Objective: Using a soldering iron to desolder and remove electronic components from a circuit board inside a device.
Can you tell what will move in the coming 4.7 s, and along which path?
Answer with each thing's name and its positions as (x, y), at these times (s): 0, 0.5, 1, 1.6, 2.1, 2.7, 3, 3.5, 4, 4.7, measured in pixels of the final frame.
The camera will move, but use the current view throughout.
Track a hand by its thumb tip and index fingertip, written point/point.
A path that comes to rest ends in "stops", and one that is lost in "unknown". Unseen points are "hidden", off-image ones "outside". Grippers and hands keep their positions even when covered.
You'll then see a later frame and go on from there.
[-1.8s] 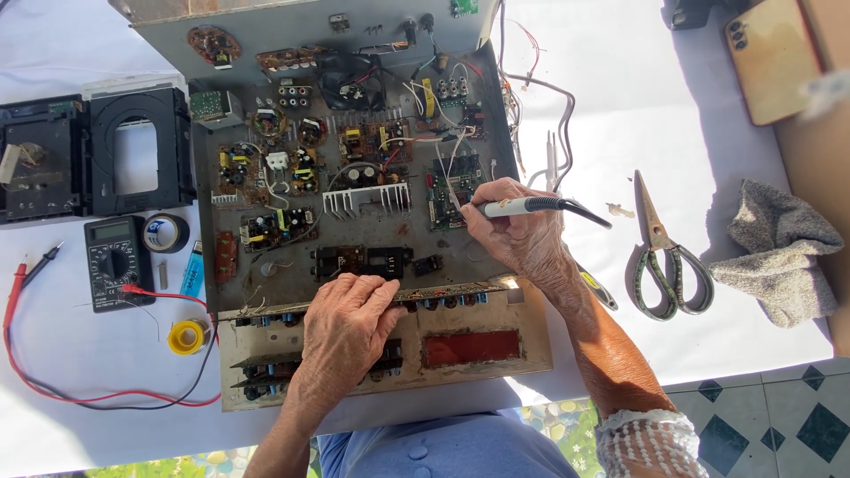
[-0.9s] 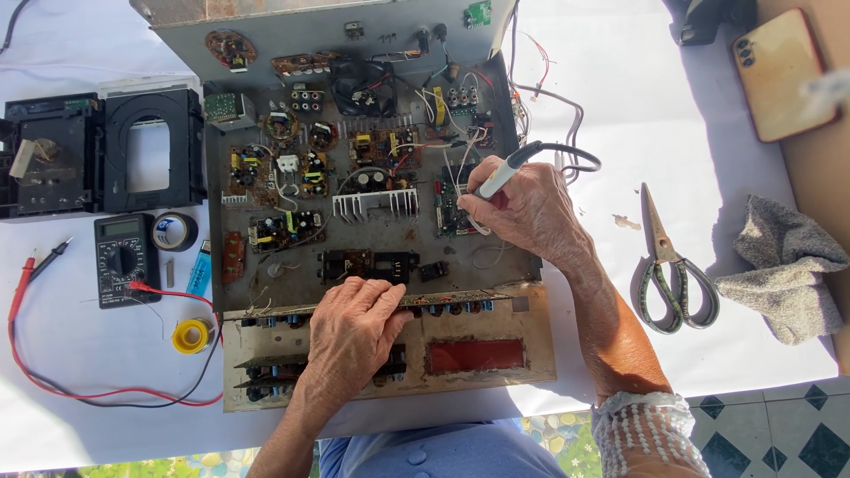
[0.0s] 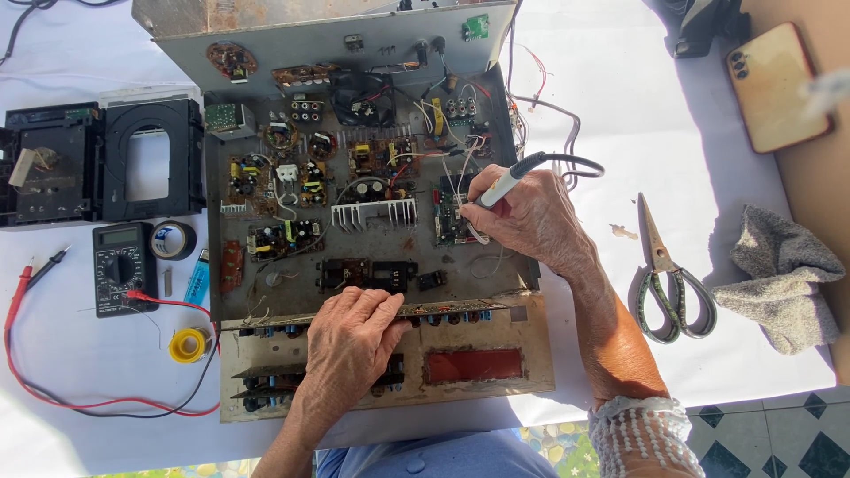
white soldering iron: (498, 189) (493, 189) (502, 186) (502, 177) (510, 165) (520, 165) (515, 169) (534, 173) (519, 169) (537, 171)
left hand: (409, 322)/(398, 295) (409, 321)/(398, 295) (405, 296)/(392, 264) (413, 222)/(416, 205) (413, 220)/(421, 203) (414, 223)/(416, 200) (414, 223)/(416, 199) (453, 222)/(453, 209) stops
right hand: (464, 205)/(484, 215) (462, 207)/(475, 208) (461, 208)/(489, 221) (465, 200)/(471, 191) (470, 192)/(481, 187) (473, 182)/(483, 177) (471, 186)/(481, 182) (484, 185)/(492, 182) (479, 183)/(486, 181) (486, 178)/(496, 179)

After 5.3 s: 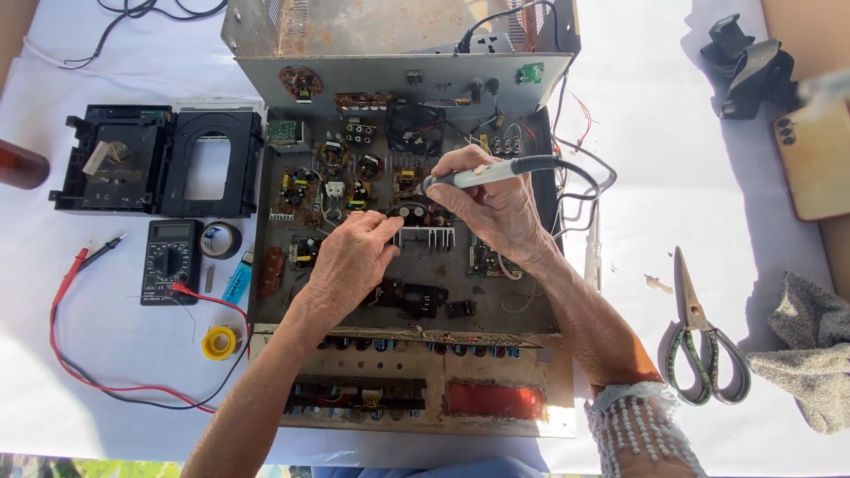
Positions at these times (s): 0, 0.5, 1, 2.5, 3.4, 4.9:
white soldering iron: (481, 174) (487, 176) (503, 185) (487, 185) (527, 171) (560, 163)
left hand: (393, 248)/(401, 221) (395, 262)/(403, 238) (390, 277)/(395, 265) (416, 250)/(412, 246) (403, 262)/(408, 252) (413, 229)/(409, 239)
right hand: (428, 188)/(432, 174) (438, 189)/(443, 178) (448, 205)/(451, 197) (456, 197)/(460, 193) (477, 189)/(482, 188) (495, 161)/(503, 151)

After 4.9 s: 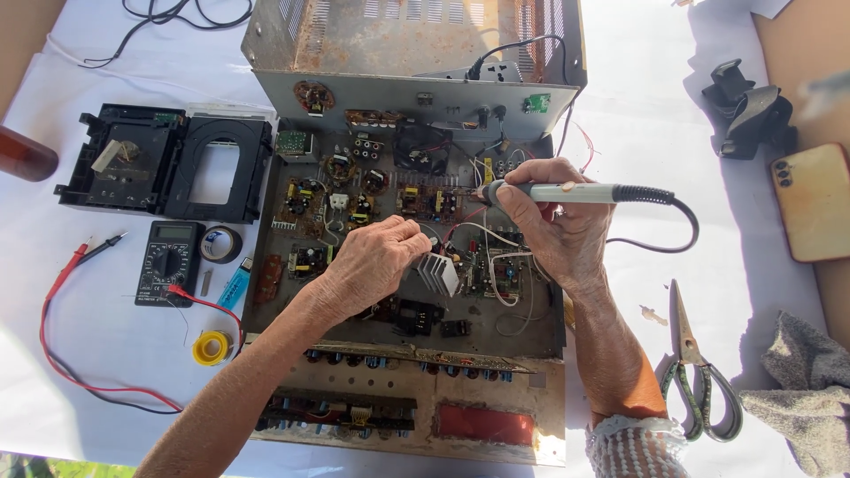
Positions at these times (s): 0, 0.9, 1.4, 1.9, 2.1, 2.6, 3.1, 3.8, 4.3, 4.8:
white soldering iron: (564, 193) (506, 211) (491, 259) (486, 247) (482, 250) (492, 251) (508, 232) (499, 251) (496, 251) (511, 251)
circuit board with silver finned heatsink: (430, 264) (365, 263) (397, 237) (410, 219) (405, 224) (418, 238) (425, 239) stops
left hand: (416, 246)/(411, 256) (341, 229)/(355, 227) (372, 233)/(365, 189) (394, 237)/(372, 197) (380, 234)/(382, 204) (393, 236)/(396, 208) (395, 229)/(405, 205) (387, 230)/(401, 208) (395, 230)/(403, 205) (392, 228)/(415, 220)
right hand: (501, 186)/(509, 177) (457, 218)/(456, 200) (458, 301)/(449, 296) (462, 288)/(460, 286) (456, 289)/(460, 287) (465, 290)/(456, 286) (475, 266)/(469, 260) (456, 296)/(482, 266) (459, 290)/(466, 268) (474, 282)/(472, 265)

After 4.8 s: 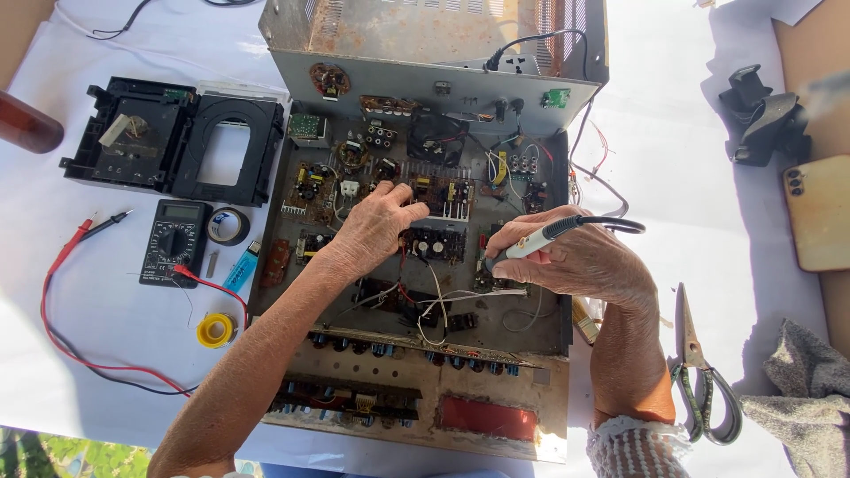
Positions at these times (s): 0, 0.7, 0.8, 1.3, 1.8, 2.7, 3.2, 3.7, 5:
white soldering iron: (526, 246) (530, 221) (525, 217) (511, 212) (481, 221) (473, 214) (474, 213) (474, 214) (482, 214)
left hand: (401, 220)/(425, 212) (400, 222)/(418, 212) (401, 220)/(419, 210) (404, 224)/(420, 198) (395, 219)/(399, 193) (398, 222)/(402, 197) stops
right hand: (488, 276)/(486, 258) (493, 240)/(488, 231) (489, 234)/(484, 226) (479, 228)/(474, 218) (450, 235)/(442, 222) (433, 225)/(446, 224) (429, 225)/(447, 228) (434, 228)/(444, 222) (447, 230)/(445, 222)

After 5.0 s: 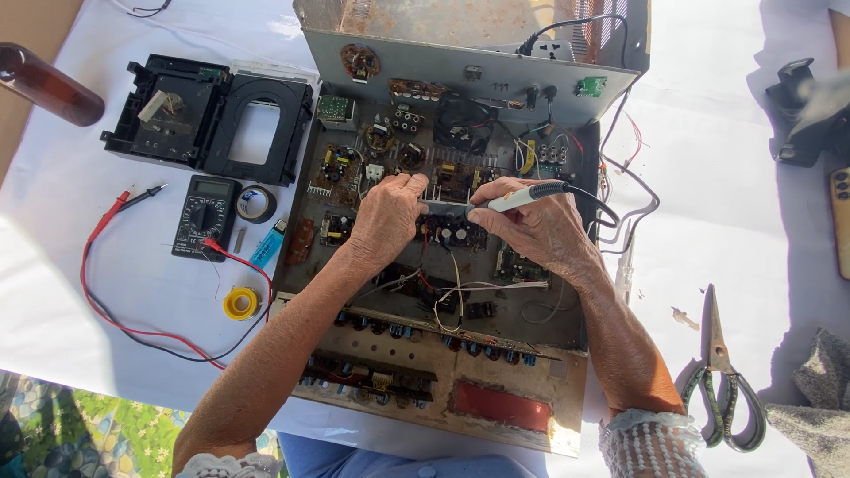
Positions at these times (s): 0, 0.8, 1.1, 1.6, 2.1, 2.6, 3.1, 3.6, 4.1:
white soldering iron: (510, 199) (519, 202) (513, 206) (509, 217) (509, 214) (523, 206) (519, 204) stops
left hand: (423, 206)/(427, 185) (423, 207)/(426, 181) (424, 206)/(427, 180) (423, 207)/(426, 177) (447, 208)/(449, 196) (442, 200)/(440, 209) (438, 201)/(440, 209) (434, 201)/(440, 206) (432, 202)/(443, 200)
right hand: (473, 214)/(472, 207) (484, 220)/(486, 220) (483, 223)/(480, 221) (480, 235)/(481, 224) (475, 229)/(489, 227) (495, 223)/(497, 219) (485, 218)/(483, 208) (494, 221)/(490, 214) (488, 214)/(486, 210)

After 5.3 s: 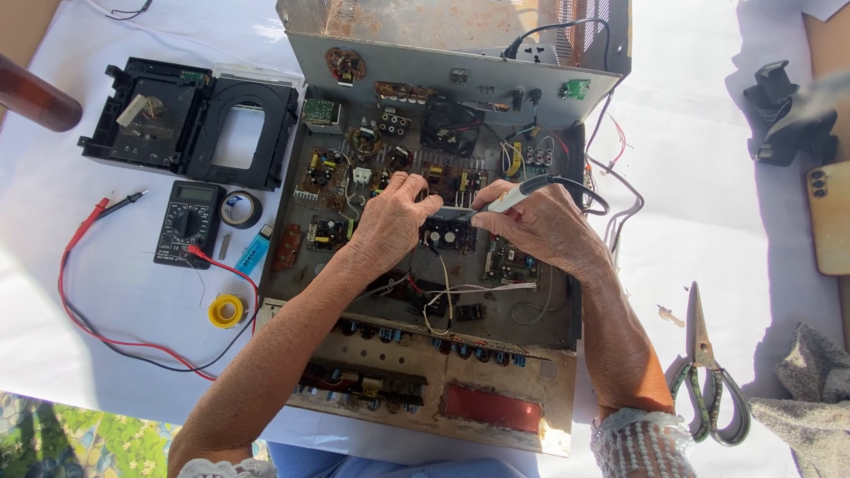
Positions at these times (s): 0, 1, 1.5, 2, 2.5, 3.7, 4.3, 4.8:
left hand: (423, 208)/(433, 203) (434, 208)/(442, 205) (442, 208)/(439, 212) (443, 209)/(441, 213) (447, 208)/(439, 211) (453, 208)/(442, 211) stops

